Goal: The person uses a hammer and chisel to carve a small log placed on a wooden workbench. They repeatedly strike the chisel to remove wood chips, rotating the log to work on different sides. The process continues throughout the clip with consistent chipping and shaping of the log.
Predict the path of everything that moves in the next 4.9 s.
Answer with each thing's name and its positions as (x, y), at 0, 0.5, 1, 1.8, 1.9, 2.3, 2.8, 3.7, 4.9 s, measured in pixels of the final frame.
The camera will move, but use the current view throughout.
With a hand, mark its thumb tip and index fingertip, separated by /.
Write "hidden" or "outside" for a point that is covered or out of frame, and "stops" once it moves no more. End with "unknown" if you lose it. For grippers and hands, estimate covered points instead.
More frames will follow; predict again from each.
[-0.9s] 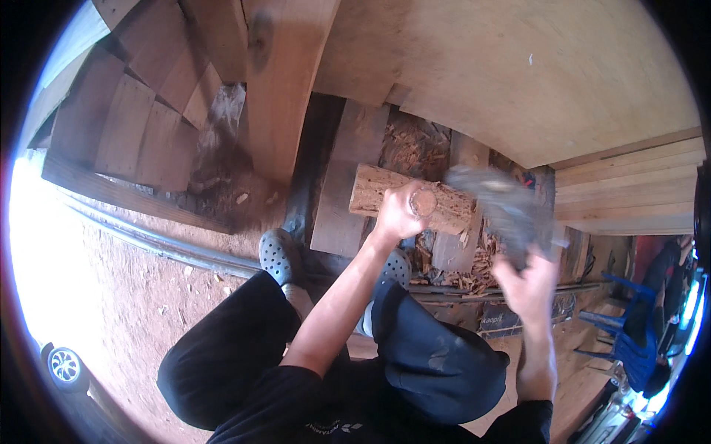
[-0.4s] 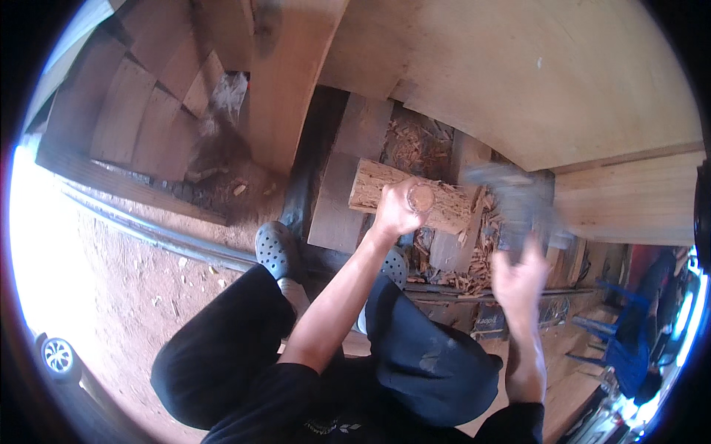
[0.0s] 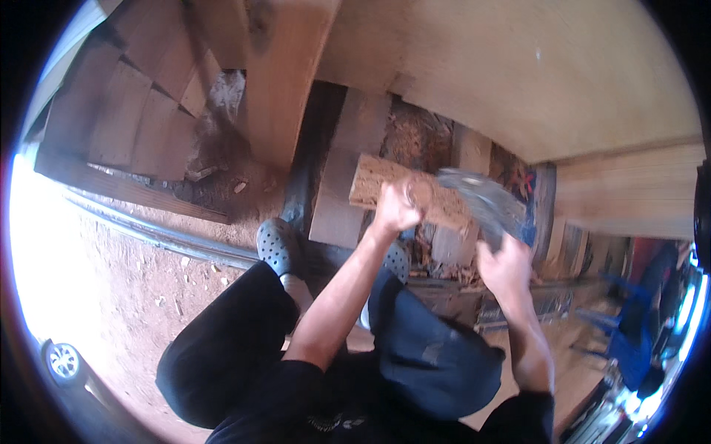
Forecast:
claw hammer: (487, 205) (504, 206) (507, 214) (454, 209) (449, 205) (444, 197) (439, 197) stops
wooden-handled chisel: (413, 195) (416, 193) (417, 200) (410, 183) (409, 183) (405, 180) (342, 180) (368, 172) (375, 169)
left hand: (424, 202)/(423, 185) (427, 196)/(425, 181) (424, 204)/(421, 190) (426, 188)/(418, 178) (427, 190)/(416, 179) (433, 190)/(418, 182) (337, 166)/(331, 167) (385, 171)/(376, 165) (391, 174)/(385, 164)
right hand: (483, 241)/(498, 220) (501, 251)/(513, 226) (494, 256)/(504, 236) (449, 235)/(472, 211) (449, 227)/(470, 203) (448, 222)/(454, 199) (444, 225)/(450, 200) stops

